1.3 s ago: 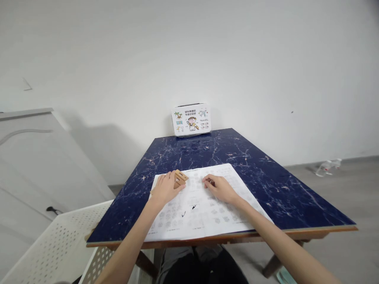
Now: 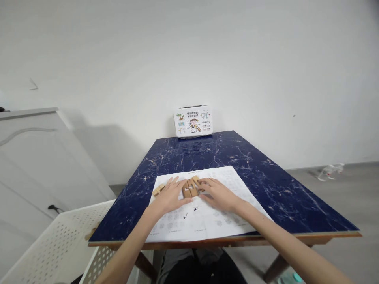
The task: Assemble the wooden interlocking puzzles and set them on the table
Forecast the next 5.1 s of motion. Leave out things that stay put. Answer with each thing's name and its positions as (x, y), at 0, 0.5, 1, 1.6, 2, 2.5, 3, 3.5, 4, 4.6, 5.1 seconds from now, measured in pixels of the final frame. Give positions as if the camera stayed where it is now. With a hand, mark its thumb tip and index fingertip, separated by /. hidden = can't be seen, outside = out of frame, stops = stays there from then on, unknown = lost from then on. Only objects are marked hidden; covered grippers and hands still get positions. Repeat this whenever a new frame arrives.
left hand: (194, 201)/(189, 181) (197, 199)/(191, 175) (192, 193)/(185, 174) (195, 198)/(185, 176) (192, 195)/(188, 181) (187, 189)/(188, 197) (185, 183)/(190, 179) (189, 188)/(194, 185) (188, 184)/(192, 184) (193, 191)/(193, 202) (194, 192)/(190, 205)
right hand: (202, 196)/(198, 192) (203, 185)/(206, 184) (203, 176)/(204, 188) (199, 183)/(193, 188) (196, 186)/(196, 196) (199, 187)/(196, 187) (197, 186)/(199, 191) (196, 188)/(199, 195) (196, 188)/(196, 193) stops

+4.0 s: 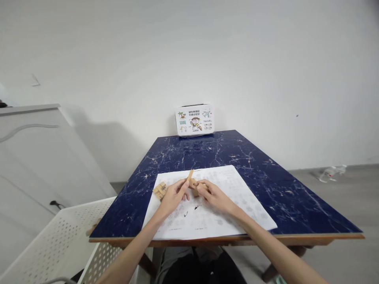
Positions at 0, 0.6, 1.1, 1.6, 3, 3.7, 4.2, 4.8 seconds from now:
darker wooden interlocking puzzle: (193, 183) (194, 183) (194, 184) (194, 184) (207, 186) (205, 184) stops
left hand: (189, 183)/(193, 182) (194, 189)/(193, 201) (195, 190)/(191, 203) (195, 190)/(195, 202) (198, 193)/(192, 172) (210, 193)/(206, 168) (216, 186)/(203, 177) (203, 172)/(206, 177)
right hand: (197, 187)/(197, 192) (197, 187)/(196, 194) (196, 187)/(195, 194) (196, 188)/(197, 196) (216, 189)/(216, 195) stops

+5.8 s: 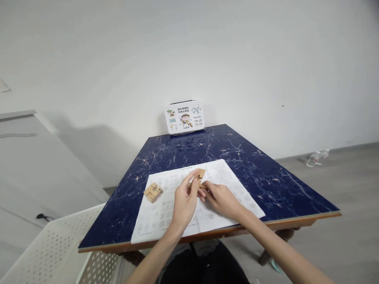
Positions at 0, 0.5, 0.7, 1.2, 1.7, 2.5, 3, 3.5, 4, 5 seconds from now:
darker wooden interlocking puzzle: (200, 178) (200, 178) (199, 183) (198, 182) (198, 185) (196, 190) (194, 189) (197, 182) (220, 162) (220, 162)
left hand: (200, 179)/(199, 170) (201, 179)/(199, 170) (202, 185)/(200, 175) (202, 187)/(199, 175) (201, 200)/(194, 173) (198, 203)/(196, 180) (197, 202)/(195, 179) (191, 197)/(186, 174) (163, 193)/(158, 182) (162, 195)/(153, 181)
right hand: (203, 190)/(205, 195) (204, 191)/(205, 195) (203, 191)/(203, 194) (205, 190)/(205, 193) (204, 190)/(205, 195) (203, 192)/(202, 197) (203, 190)/(203, 197) (206, 181)/(206, 189) (227, 161)/(228, 163) (216, 176)/(214, 172)

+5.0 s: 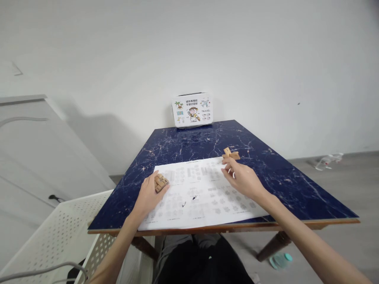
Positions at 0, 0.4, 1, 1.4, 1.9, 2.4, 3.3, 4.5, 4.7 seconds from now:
lighter wooden interlocking puzzle: (160, 182) (161, 181) (206, 191) (204, 192) (202, 190) (200, 187) (195, 187) (195, 191) (195, 191)
left hand: (167, 186)/(159, 171) (168, 183)/(160, 171) (213, 202)/(208, 178) (206, 207)/(198, 184) (200, 202)/(196, 181) (198, 198)/(192, 177) (198, 196)/(191, 177) (200, 206)/(194, 182) (200, 206)/(194, 183)
right hand: (224, 170)/(223, 166) (216, 187)/(211, 184) (215, 188)/(211, 187) (213, 189)/(212, 188) (210, 199)/(211, 195) (211, 185)/(212, 184) (203, 181)/(203, 190) (197, 190)/(203, 189) (196, 190)/(203, 190)

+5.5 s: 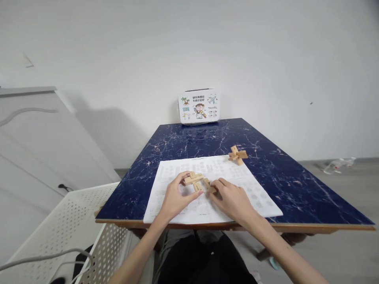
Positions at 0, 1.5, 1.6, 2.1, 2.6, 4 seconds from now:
lighter wooden interlocking puzzle: (195, 181) (198, 188) (198, 187) (200, 188) (199, 189) (243, 167)
left hand: (201, 191)/(193, 173) (205, 199)/(200, 177) (205, 199)/(200, 177) (206, 203)/(199, 177) (205, 202)/(199, 176) (158, 188)/(159, 185)
right hand: (211, 192)/(213, 191) (206, 196)/(195, 174) (206, 197)/(194, 176) (208, 189)/(203, 182) (206, 183)/(213, 198) (224, 185)/(232, 196)

